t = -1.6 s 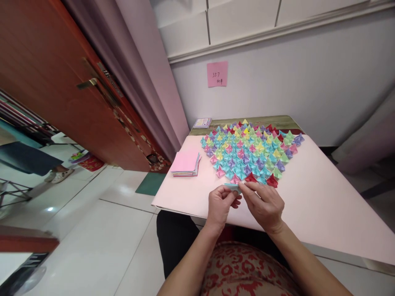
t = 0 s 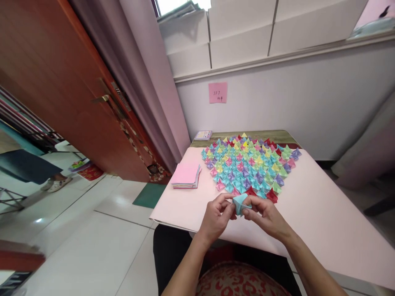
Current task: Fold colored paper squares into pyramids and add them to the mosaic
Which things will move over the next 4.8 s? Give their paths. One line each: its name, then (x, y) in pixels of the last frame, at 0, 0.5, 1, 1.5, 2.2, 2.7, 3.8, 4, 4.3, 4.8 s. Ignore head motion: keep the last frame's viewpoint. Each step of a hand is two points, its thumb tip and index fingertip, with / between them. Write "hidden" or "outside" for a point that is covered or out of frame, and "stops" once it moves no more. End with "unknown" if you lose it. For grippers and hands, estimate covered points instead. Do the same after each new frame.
light blue origami paper pyramid: (240, 203) (245, 198) (254, 189) (247, 178) (237, 143) (238, 146) (240, 151) (238, 150) (239, 152) (235, 152)
left hand: (236, 205)/(238, 199) (247, 198)/(248, 190) (253, 195)/(253, 194) (251, 188)/(250, 187) (242, 147)/(240, 142) (246, 146)/(242, 152) (249, 147)/(249, 155) (246, 148)/(247, 157) (244, 149)/(247, 157) (239, 150)/(243, 156)
right hand: (243, 211)/(243, 215) (247, 203)/(248, 205) (260, 185)/(256, 191) (255, 176)/(250, 183) (240, 146)/(241, 142) (242, 147)/(242, 144) (241, 154)/(238, 151) (240, 154)/(237, 152) (240, 157)/(235, 155) (241, 152)/(239, 152)

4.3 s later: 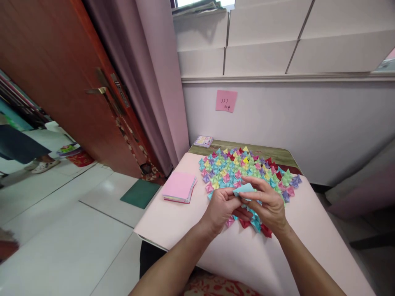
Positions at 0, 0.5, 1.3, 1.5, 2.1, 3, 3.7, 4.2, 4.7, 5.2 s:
light blue origami paper pyramid: (244, 192) (239, 188) (241, 192) (244, 194) (248, 195) (246, 195) (239, 203) (237, 201) (230, 231) (228, 230)
left hand: (252, 196)/(252, 199) (246, 192)/(247, 193) (256, 198)/(252, 201) (258, 199)/(254, 204) (257, 205)/(257, 205) (249, 195)/(244, 195) (238, 203)/(236, 203) (239, 204)/(234, 199) (231, 230)/(227, 235) (231, 232)/(227, 232)
right hand: (245, 196)/(240, 193) (246, 191)/(244, 186) (247, 194)/(245, 188) (247, 196)/(243, 190) (256, 202)/(242, 201) (251, 197)/(250, 199) (244, 206)/(242, 205) (244, 205)/(244, 198) (230, 230)/(230, 236) (231, 227)/(231, 232)

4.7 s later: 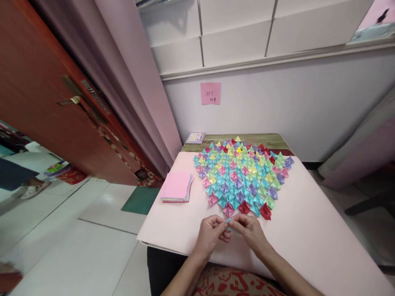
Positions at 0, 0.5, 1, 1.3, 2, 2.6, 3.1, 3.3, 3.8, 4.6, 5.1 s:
light blue origami paper pyramid: (229, 222) (227, 222) (222, 230) (220, 231) (222, 234) (236, 245) (239, 253) (241, 259) (243, 262) (240, 244) (237, 237)
left hand: (230, 221)/(227, 226) (230, 223)/(226, 224) (223, 231)/(216, 231) (222, 232)/(218, 232) (223, 239)/(219, 235) (239, 250)/(231, 246) (241, 258)/(237, 252) (239, 257)/(237, 256) (243, 260)/(238, 255) (241, 244)/(242, 249) (245, 238)/(235, 223)
right hand: (229, 222)/(230, 227) (229, 219)/(231, 223) (224, 230)/(225, 233) (225, 234)/(223, 234) (227, 244)/(227, 237) (244, 246)/(242, 243) (246, 251)/(244, 247) (246, 250)/(243, 249) (250, 257)/(247, 257) (249, 242)/(242, 234) (243, 240)/(241, 232)

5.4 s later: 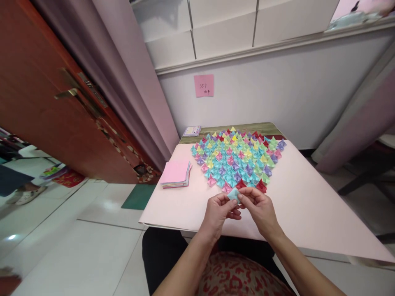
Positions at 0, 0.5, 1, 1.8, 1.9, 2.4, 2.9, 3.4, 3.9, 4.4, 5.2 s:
light blue origami paper pyramid: (233, 195) (232, 197) (237, 197) (237, 200) (238, 201) (239, 199) (236, 202) (232, 204) (232, 209) (234, 212) (233, 203)
left hand: (239, 199)/(238, 201) (236, 206)/(236, 207) (236, 201)/(240, 206) (239, 202)/(240, 208) (239, 202)/(240, 208) (241, 203)/(238, 198) (233, 208)/(238, 197) (228, 207)/(231, 202) (231, 210)/(234, 210) (235, 207)/(233, 211) (237, 206)/(230, 199)
right hand: (239, 195)/(239, 194) (238, 203)/(233, 201) (245, 210)/(236, 205) (240, 204)/(235, 199) (240, 204)/(236, 198) (241, 202)/(240, 193) (237, 204)/(238, 197) (233, 206)/(232, 201) (235, 209)/(233, 207) (236, 209)/(236, 208) (236, 206)/(234, 205)

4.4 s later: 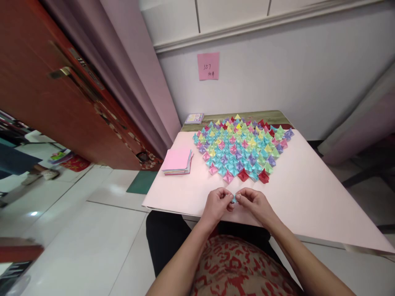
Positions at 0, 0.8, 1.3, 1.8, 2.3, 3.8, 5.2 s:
light blue origami paper pyramid: (234, 200) (234, 191) (232, 195) (226, 197) (227, 200) (217, 178) (217, 177)
left hand: (235, 195)/(233, 198) (237, 194)/(231, 188) (227, 186)/(229, 191) (223, 187)/(223, 195) (226, 190)/(225, 197) (201, 185)/(204, 184) (218, 182)/(216, 173)
right hand: (237, 197)/(236, 196) (236, 194)/(234, 193) (238, 197)/(234, 191) (232, 206)/(230, 194) (232, 208)/(228, 204) (217, 181)/(220, 185) (229, 181)/(231, 185)

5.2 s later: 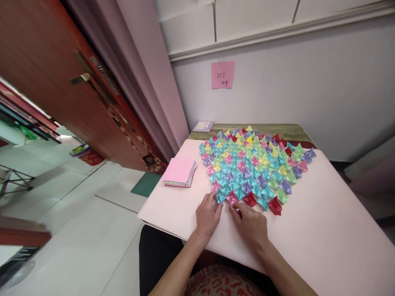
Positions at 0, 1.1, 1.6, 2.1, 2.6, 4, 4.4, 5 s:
pink paper square: (179, 170) (178, 170) (177, 167) (177, 167) (177, 168) (219, 222) (220, 222) (236, 211)
left hand: (220, 205)/(219, 193) (184, 173)/(184, 175) (182, 172)/(180, 172) unknown
right hand: (233, 207)/(235, 210) (236, 225)/(238, 231) (236, 226)/(239, 232) (236, 226)/(239, 232) (236, 226)/(239, 232) (243, 226)/(233, 208) (245, 221)/(244, 205) (242, 214)/(246, 210)

